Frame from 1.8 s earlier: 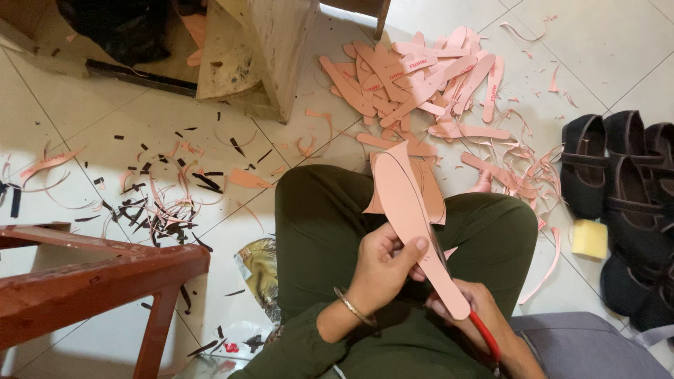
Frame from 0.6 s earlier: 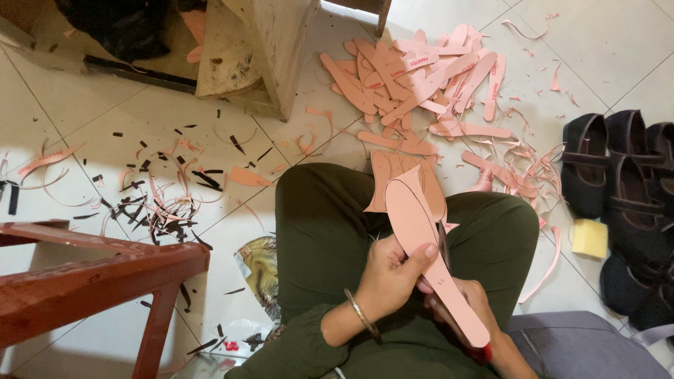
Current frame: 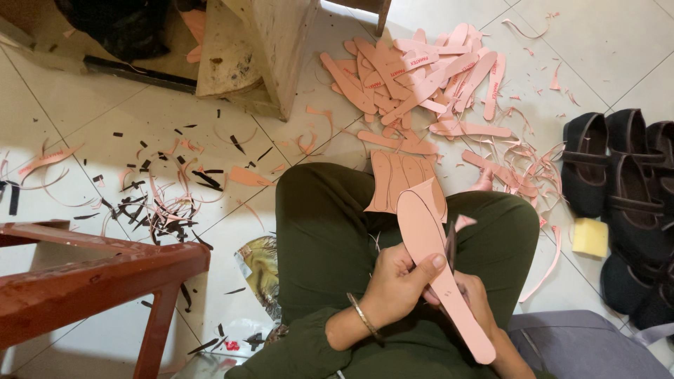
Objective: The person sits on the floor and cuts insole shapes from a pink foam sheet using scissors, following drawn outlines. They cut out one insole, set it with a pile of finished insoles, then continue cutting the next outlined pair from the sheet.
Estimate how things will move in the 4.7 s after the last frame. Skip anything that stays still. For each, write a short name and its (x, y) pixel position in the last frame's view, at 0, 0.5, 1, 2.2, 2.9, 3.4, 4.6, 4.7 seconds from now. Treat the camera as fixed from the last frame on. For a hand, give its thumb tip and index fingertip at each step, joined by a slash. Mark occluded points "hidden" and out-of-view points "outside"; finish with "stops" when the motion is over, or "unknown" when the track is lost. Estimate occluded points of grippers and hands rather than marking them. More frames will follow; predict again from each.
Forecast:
pink foam insole: (439, 272) (441, 284) (441, 284) (439, 293) (440, 293) (442, 299) stops
left hand: (439, 257)/(442, 264) (435, 246)/(436, 249) (435, 249)/(436, 254) (440, 250)/(438, 246) (440, 251)/(437, 250) (446, 258)/(444, 251) stops
right hand: (433, 290)/(436, 296) (433, 285)/(428, 289) (431, 289)/(430, 290) (434, 287)/(431, 280) (437, 283)/(434, 283) (437, 278)/(434, 278) (450, 280)/(446, 283) (449, 278)/(442, 276)

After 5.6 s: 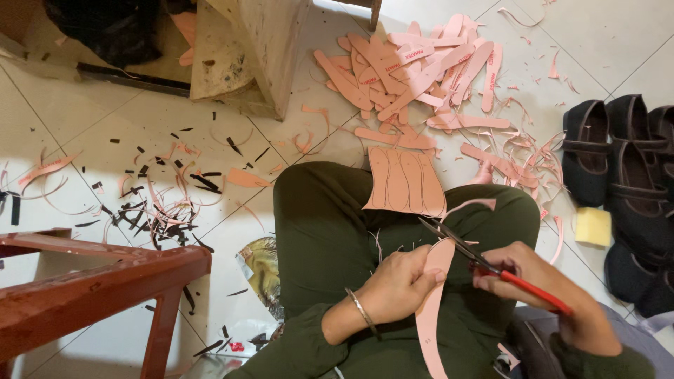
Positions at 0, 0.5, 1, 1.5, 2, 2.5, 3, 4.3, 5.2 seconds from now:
red-handled scissors: (484, 265) (472, 261) (523, 230) (482, 249) (462, 246) (464, 246) (486, 240) (471, 115) (405, 154)
pink foam insole: (428, 308) (436, 305) (426, 304) (417, 227) (408, 222) (398, 210) (365, 93) (365, 93) hidden
pink foam sheet with drawn outlines: (403, 180) (403, 180) (403, 180) (403, 180) (403, 180) (403, 180) (416, 180) (408, 79) (370, 45)
left hand: (444, 273)/(425, 271) (448, 269)/(441, 264) (436, 273)/(432, 263) (386, 196)/(399, 195) (392, 205)/(410, 213) (406, 213)/(409, 206) (416, 196)/(382, 175) (404, 115)/(404, 108) (386, 112)/(379, 97)
right hand: (486, 284)/(479, 283) (462, 277)/(456, 275) (506, 248)/(519, 253) (462, 268)/(461, 267) (441, 266)/(443, 268) (452, 249)/(438, 255) (464, 244)/(453, 245) (441, 118)/(453, 112) (393, 162)/(394, 162)

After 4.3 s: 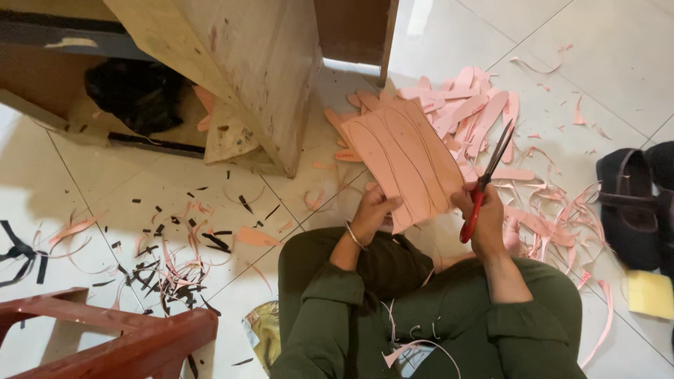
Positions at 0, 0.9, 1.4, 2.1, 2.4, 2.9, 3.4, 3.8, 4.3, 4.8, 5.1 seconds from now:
red-handled scissors: (482, 186) (414, 223) (413, 222) (410, 220) (407, 221) (409, 221) (403, 226) (406, 221) (409, 222) stops
pink foam sheet with drawn outlines: (405, 161) (366, 129) (369, 126) (366, 127) (360, 131) (367, 137) (357, 143) (365, 145) (357, 141) (374, 145) (371, 145)
left hand: (409, 187)/(409, 178) (389, 183)/(382, 167) (386, 186)/(380, 165) (383, 184)/(376, 165) (369, 174)/(368, 173) (376, 180)/(374, 185) (367, 175)/(372, 179) (368, 176)/(376, 184) (363, 174)/(369, 181) (376, 183)/(382, 190) (376, 184)/(382, 191)
right hand: (450, 189)/(462, 182) (401, 232)/(403, 230) (400, 230)/(399, 228) (395, 227)/(400, 236) (392, 231)/(405, 243) (397, 231)/(401, 239) (394, 237)/(411, 250) (396, 235)/(391, 234) (397, 235)/(394, 233) (400, 236)/(401, 245) (401, 237)/(415, 252)

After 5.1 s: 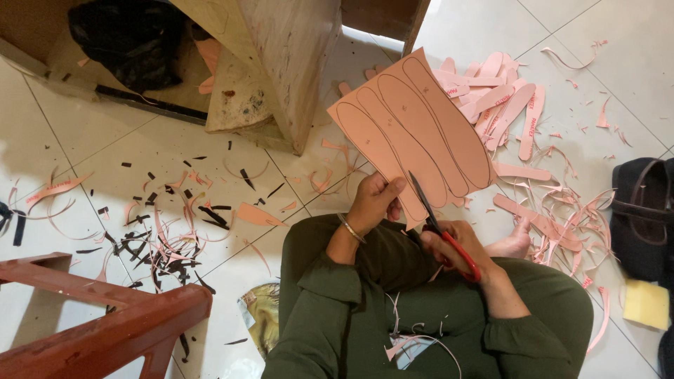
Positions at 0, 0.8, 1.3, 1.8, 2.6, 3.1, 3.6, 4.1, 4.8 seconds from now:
red-handled scissors: (434, 223) (433, 226) (433, 224) (432, 227) (433, 218) (498, 199) (517, 203) stops
pink foam sheet with drawn outlines: (412, 134) (417, 141) (412, 138) (419, 145) (419, 130) (408, 154) (448, 158) (441, 163) (444, 153)
left hand: (405, 175)/(408, 184) (411, 181)/(414, 190) (403, 173)/(409, 180) (408, 180)/(412, 189) (414, 180)/(417, 184) (411, 181)/(415, 178) (434, 208)/(439, 191) (430, 197)/(438, 191) (416, 189)/(420, 174)
right hand: (423, 234)/(434, 250) (417, 236)/(427, 246) (416, 231)/(421, 238) (416, 234)/(425, 237) (415, 228)/(414, 230) (478, 191)/(462, 192) (489, 201)/(483, 191) (490, 200)/(484, 191) (484, 199)/(482, 188)

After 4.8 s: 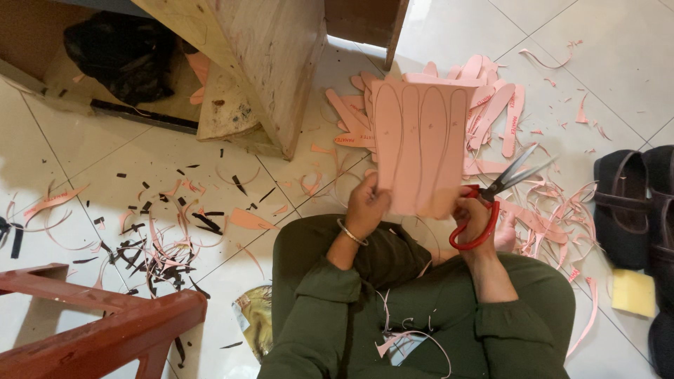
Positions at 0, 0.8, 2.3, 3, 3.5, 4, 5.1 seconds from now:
red-handled scissors: (488, 195) (445, 219) (426, 212) (427, 211) (425, 209) (423, 213) (415, 214)
pink foam sheet with drawn outlines: (420, 149) (408, 196) (350, 126) (368, 132) (362, 129) (370, 140) (366, 142)
left hand: (395, 184)/(398, 170) (366, 180)/(369, 181) (355, 157)/(349, 148) (370, 163)/(361, 152) (365, 164)/(360, 152) (366, 166)/(363, 153) (365, 170)/(361, 159)
right hand: (460, 192)/(458, 181) (425, 209)/(436, 191) (409, 218)/(414, 212) (412, 222)/(414, 220) (411, 224)/(427, 234) (410, 225)/(410, 217) (410, 229)/(415, 239)

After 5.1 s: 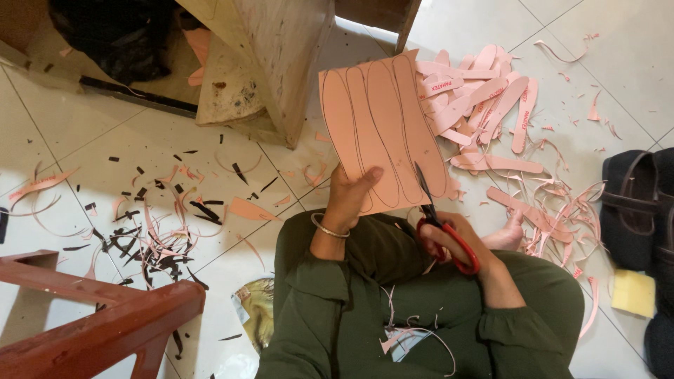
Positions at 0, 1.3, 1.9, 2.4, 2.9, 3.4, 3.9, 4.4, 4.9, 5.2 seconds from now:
pink foam sheet with drawn outlines: (383, 135) (385, 142) (378, 141) (390, 151) (396, 154) (393, 152) (390, 170) (393, 171) (403, 177) (399, 174)
left hand: (381, 165)/(377, 153) (384, 172)/(380, 160) (380, 173)/(376, 160) (392, 181)/(390, 170) (397, 185)/(395, 175) (397, 187)/(395, 177) (379, 175)/(380, 166) (384, 182)/(387, 174) (393, 185)/(396, 181) (389, 187)/(391, 180)
right hand: (424, 228)/(428, 238) (420, 223)/(424, 233) (415, 221)/(427, 235) (417, 217)/(423, 229) (414, 216)/(419, 225) (423, 217)/(430, 231) (418, 223)/(426, 231) (423, 218)/(426, 222) stops

